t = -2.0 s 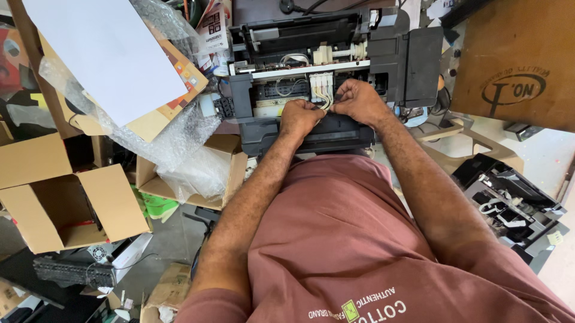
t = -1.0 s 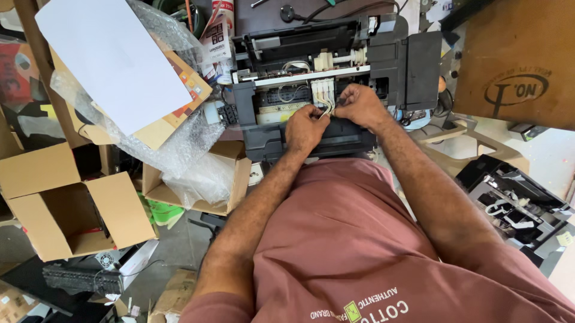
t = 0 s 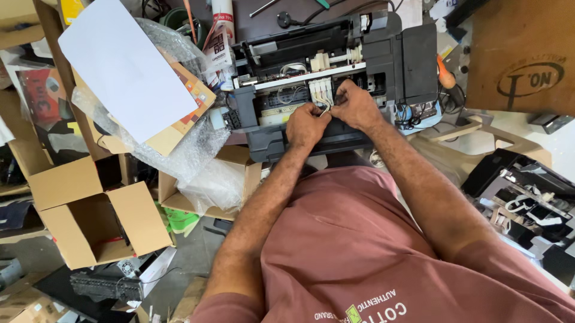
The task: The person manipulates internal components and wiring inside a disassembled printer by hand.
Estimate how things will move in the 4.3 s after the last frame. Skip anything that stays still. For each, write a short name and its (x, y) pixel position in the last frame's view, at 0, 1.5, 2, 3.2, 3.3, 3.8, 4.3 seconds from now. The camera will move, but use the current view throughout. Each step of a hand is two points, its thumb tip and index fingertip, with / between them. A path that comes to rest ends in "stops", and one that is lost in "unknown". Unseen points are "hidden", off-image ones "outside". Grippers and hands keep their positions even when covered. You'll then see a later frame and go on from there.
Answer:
left hand: (329, 114)/(321, 116) (327, 108)/(320, 111) (322, 113)/(316, 112) (325, 112)/(321, 110) (326, 112)/(321, 111) (324, 112)/(320, 108) (317, 115)/(316, 111)

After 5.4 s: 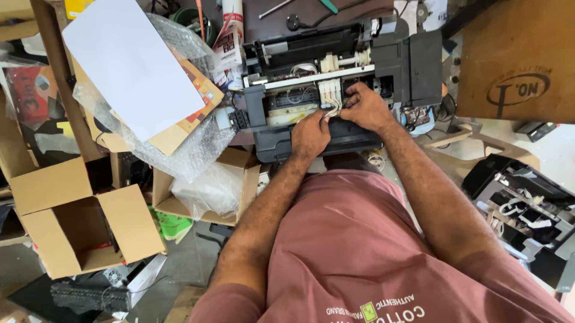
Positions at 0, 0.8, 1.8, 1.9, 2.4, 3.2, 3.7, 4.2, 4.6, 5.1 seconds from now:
left hand: (327, 118)/(326, 114) (321, 115)/(321, 112) (329, 114)/(318, 111) (333, 115)/(322, 113) (334, 112)/(329, 110) (335, 113)/(329, 113) (337, 111)/(328, 116) (335, 112)/(329, 115) (330, 117)/(321, 115) (327, 117)/(320, 112)
right hand: (341, 113)/(350, 93) (335, 114)/(353, 87) (336, 110)/(351, 83) (336, 110)/(349, 83) (342, 112)/(351, 83) (342, 109)/(357, 82) (344, 111)/(352, 83) stops

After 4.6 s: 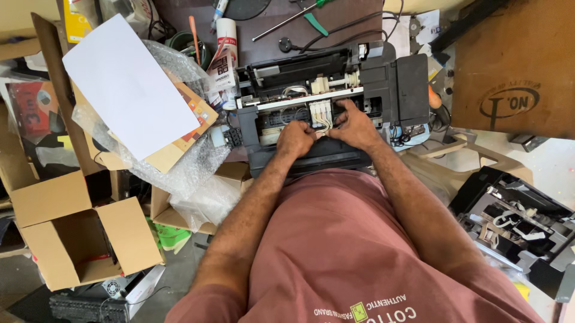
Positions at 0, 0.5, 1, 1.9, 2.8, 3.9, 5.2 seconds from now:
bundle of white ink tubes: (324, 127) (323, 129) (317, 132) (309, 137) (316, 134) (323, 132) (322, 131)
left hand: (319, 136)/(311, 134) (316, 136)/(310, 131) (302, 142)/(297, 135) (261, 152)/(256, 146) (296, 141)/(299, 130) (319, 147)/(317, 137) (314, 138)/(310, 129)
right hand: (330, 134)/(340, 104) (326, 134)/(341, 104) (323, 133)/(340, 103) (322, 134)/(340, 105) (322, 137)/(338, 109) (330, 133)/(333, 124) (318, 158)/(320, 150)

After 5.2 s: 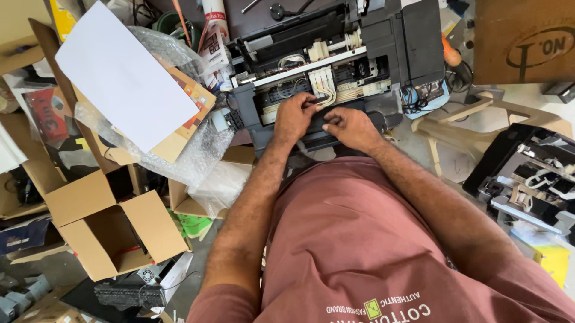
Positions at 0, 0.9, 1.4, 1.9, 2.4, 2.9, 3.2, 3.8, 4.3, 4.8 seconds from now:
left hand: (320, 107)/(314, 98) (324, 104)/(314, 106) (327, 101)/(321, 102) (328, 102)/(324, 107) (329, 109)/(324, 101) (324, 102)/(319, 106) (322, 102)/(319, 108) (324, 103)/(320, 108) (324, 104)/(321, 107) (324, 108)/(322, 113)
right hand: (326, 128)/(328, 119) (338, 119)/(330, 101) (338, 113)/(335, 100) (337, 113)/(332, 101) (337, 116)/(330, 102) (338, 114)/(331, 99) (340, 115)/(328, 95) (344, 117)/(334, 106) stops

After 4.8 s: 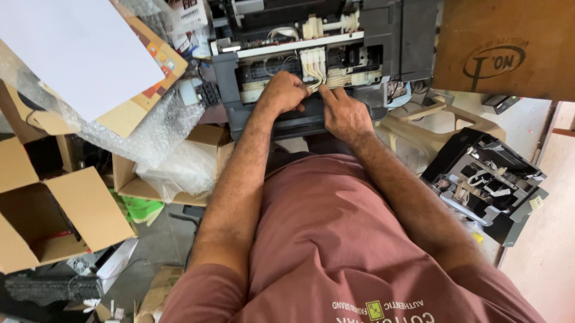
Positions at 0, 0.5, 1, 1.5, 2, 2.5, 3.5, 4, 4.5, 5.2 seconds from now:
left hand: (309, 93)/(306, 97) (309, 90)/(303, 92) (291, 90)/(290, 77) (242, 123)/(239, 88) (247, 109)/(244, 100) (298, 119)/(305, 97) (311, 98)/(305, 93) (306, 89)/(301, 94) (309, 89)/(299, 86) (309, 89)/(297, 85)
right hand: (328, 106)/(322, 87) (328, 110)/(313, 87) (324, 109)/(312, 89) (325, 110)/(314, 87) (324, 110)/(314, 88) (325, 111)/(316, 89) (312, 98)/(319, 94) (319, 95)/(320, 94) (320, 89)/(322, 92) (323, 88)/(325, 90)

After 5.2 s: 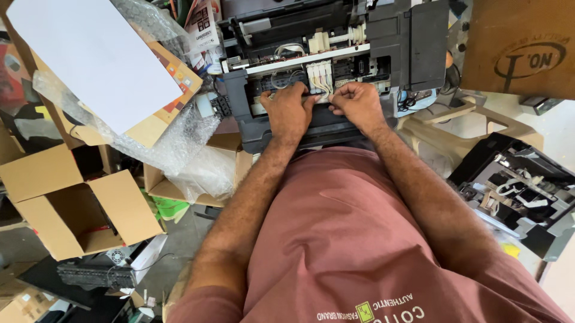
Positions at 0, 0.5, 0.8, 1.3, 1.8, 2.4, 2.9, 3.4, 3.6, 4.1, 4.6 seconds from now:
left hand: (316, 98)/(304, 95) (316, 104)/(307, 93) (312, 107)/(317, 95) (313, 108)/(317, 96) (315, 112)/(319, 100) (314, 110)/(319, 96) (314, 109)/(319, 97) (315, 109)/(319, 96) (316, 108)/(317, 97) (316, 102)/(311, 96) (318, 102)/(313, 95)

